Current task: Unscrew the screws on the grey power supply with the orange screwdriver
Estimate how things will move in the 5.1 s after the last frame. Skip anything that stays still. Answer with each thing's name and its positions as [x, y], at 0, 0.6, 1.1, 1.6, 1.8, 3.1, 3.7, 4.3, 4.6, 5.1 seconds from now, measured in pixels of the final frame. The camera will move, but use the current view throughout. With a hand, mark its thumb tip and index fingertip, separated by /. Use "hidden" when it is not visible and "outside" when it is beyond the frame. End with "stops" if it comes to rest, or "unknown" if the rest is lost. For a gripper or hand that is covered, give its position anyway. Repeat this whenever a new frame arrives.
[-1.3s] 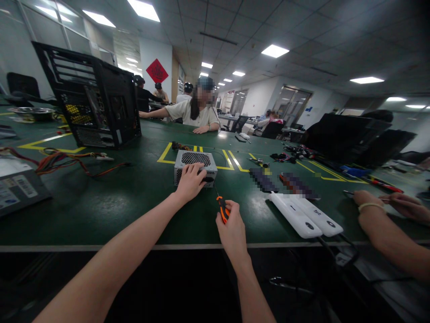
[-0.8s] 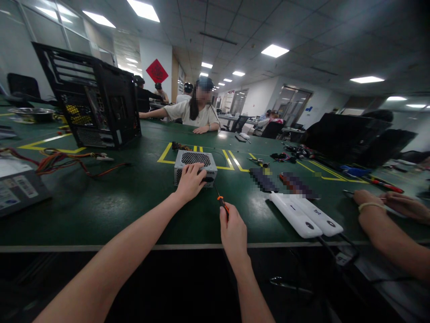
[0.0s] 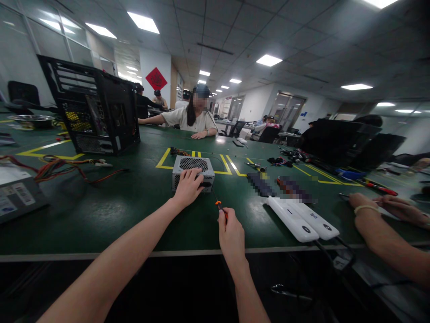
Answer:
right hand: [222, 212]/[220, 211] [229, 205]/[226, 206] [225, 210]/[222, 213] [225, 210]/[223, 213] [224, 210]/[223, 209] [220, 215]/[221, 206] [220, 214]/[219, 203] [220, 208]/[223, 205] [224, 205]/[226, 205] [224, 206]/[225, 209]

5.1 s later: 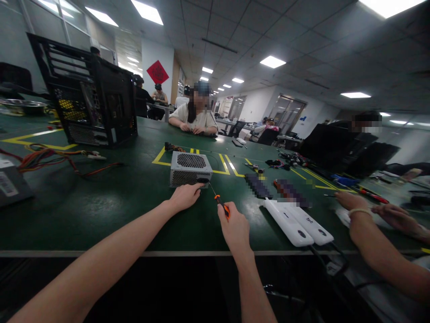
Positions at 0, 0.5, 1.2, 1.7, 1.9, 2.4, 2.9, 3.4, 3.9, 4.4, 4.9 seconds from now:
orange and black screwdriver: [220, 203] [220, 204] [220, 197] [217, 210] [215, 208] [209, 209] [211, 205] stops
left hand: [200, 191]/[204, 185] [200, 190]/[204, 184] [200, 190]/[203, 185] [196, 188]/[200, 187] [195, 187]/[199, 187] [194, 184]/[196, 177] [194, 182]/[198, 169] stops
right hand: [221, 207]/[222, 209] [219, 207]/[220, 207] [219, 198]/[218, 197] [218, 210]/[216, 209] [215, 209]/[214, 209] [209, 212]/[209, 206] [211, 208]/[211, 206] [210, 211]/[210, 204] [210, 209]/[213, 208] [211, 209]/[212, 206] [209, 213]/[208, 202]

